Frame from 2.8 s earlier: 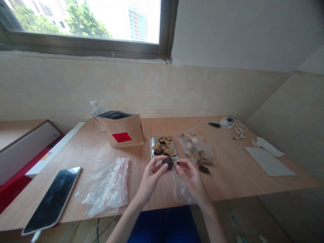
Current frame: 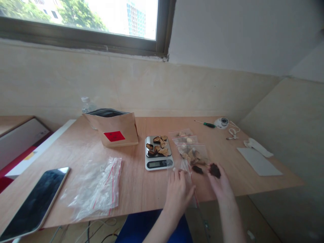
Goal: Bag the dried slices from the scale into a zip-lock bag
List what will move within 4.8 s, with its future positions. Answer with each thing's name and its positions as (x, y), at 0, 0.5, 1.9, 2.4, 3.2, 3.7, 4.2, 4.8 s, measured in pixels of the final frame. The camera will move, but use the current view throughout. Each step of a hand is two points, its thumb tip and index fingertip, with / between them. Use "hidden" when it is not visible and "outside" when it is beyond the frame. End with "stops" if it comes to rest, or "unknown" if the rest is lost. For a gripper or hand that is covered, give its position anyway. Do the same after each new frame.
clear zip-lock bag with red seal: (186, 185) (187, 188) (103, 174) (103, 174) (103, 174) (107, 172) stops
curved dark dried slice: hidden hidden hidden (145, 145) (153, 162) (204, 173) (208, 178) (205, 176)
left hand: (191, 185)/(188, 175) (182, 181)/(185, 182) (141, 147)/(144, 143) (148, 145)/(147, 145) (154, 165)/(153, 160) (116, 167)/(113, 162) unknown

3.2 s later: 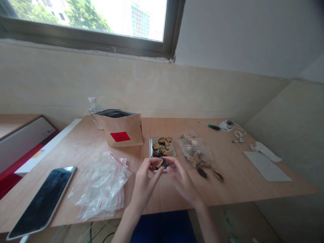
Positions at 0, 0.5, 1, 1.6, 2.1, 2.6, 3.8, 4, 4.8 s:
clear zip-lock bag with red seal: (114, 172) (115, 172) (115, 172) (115, 171) (116, 171) (116, 171) (137, 173) (139, 172) (145, 182)
curved dark dried slice: (160, 164) (210, 176) (214, 182) stops
left hand: (161, 167)/(159, 162) (122, 168)/(119, 163) unknown
right hand: (168, 165)/(164, 158) (205, 177)/(207, 173) (210, 180)/(208, 178) (213, 180)/(211, 176) (182, 185)/(177, 179) (163, 187)/(157, 182) (166, 154)/(165, 143) (167, 153)/(165, 147) (156, 152)/(151, 147)

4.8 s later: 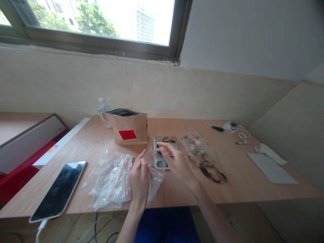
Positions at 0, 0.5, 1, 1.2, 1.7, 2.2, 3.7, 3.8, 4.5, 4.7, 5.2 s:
clear zip-lock bag with red seal: (153, 174) (149, 172) (156, 172) (155, 172) (151, 170) (154, 169) (165, 173) stops
bunch of dried slices: (167, 143) (166, 145) (165, 142) (165, 146) (150, 164) (153, 163) (167, 175) stops
left hand: (144, 159)/(149, 153) (140, 159)/(143, 152) (147, 157)/(150, 150) (145, 157)/(148, 149) (140, 158)/(142, 150) (143, 157)/(144, 149) (153, 161)/(155, 164) (152, 160)/(155, 163) (149, 162)/(150, 162) (150, 163)/(150, 163) (156, 164)/(156, 164)
right hand: (162, 148)/(157, 144) (159, 150)/(158, 147) (161, 134)/(159, 141) (153, 144)/(152, 145) (164, 141)/(165, 135) (170, 134)/(168, 134) (182, 164)/(172, 162) (181, 162)/(173, 163) (183, 162)/(178, 163) (183, 162)/(178, 163) (178, 163)/(176, 163)

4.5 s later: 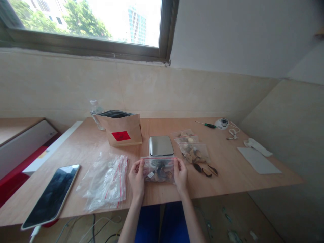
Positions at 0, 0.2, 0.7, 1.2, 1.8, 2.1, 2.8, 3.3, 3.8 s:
clear zip-lock bag with red seal: (158, 170) (159, 171) (160, 172) (159, 174) (157, 176) (155, 174) (158, 175) (162, 173) (179, 164)
bunch of dried slices: (159, 171) (160, 172) (161, 172) (160, 174) (157, 177) (156, 176) (160, 177) (163, 175) (183, 166)
left hand: (144, 162)/(144, 161) (145, 163)/(145, 163) (150, 164)/(150, 164) (147, 165)/(148, 165) (152, 168)/(154, 167) (151, 167)/(151, 166) (151, 167)/(153, 167) (149, 165)/(152, 166) (154, 161)/(162, 163)
right hand: (176, 159)/(172, 161) (176, 160)/(172, 162) (171, 161)/(170, 162) (173, 161)/(172, 159) (156, 165)/(156, 168) (156, 165)/(156, 168) (163, 162)/(159, 169) (174, 164)/(169, 166) (195, 150)/(192, 152)

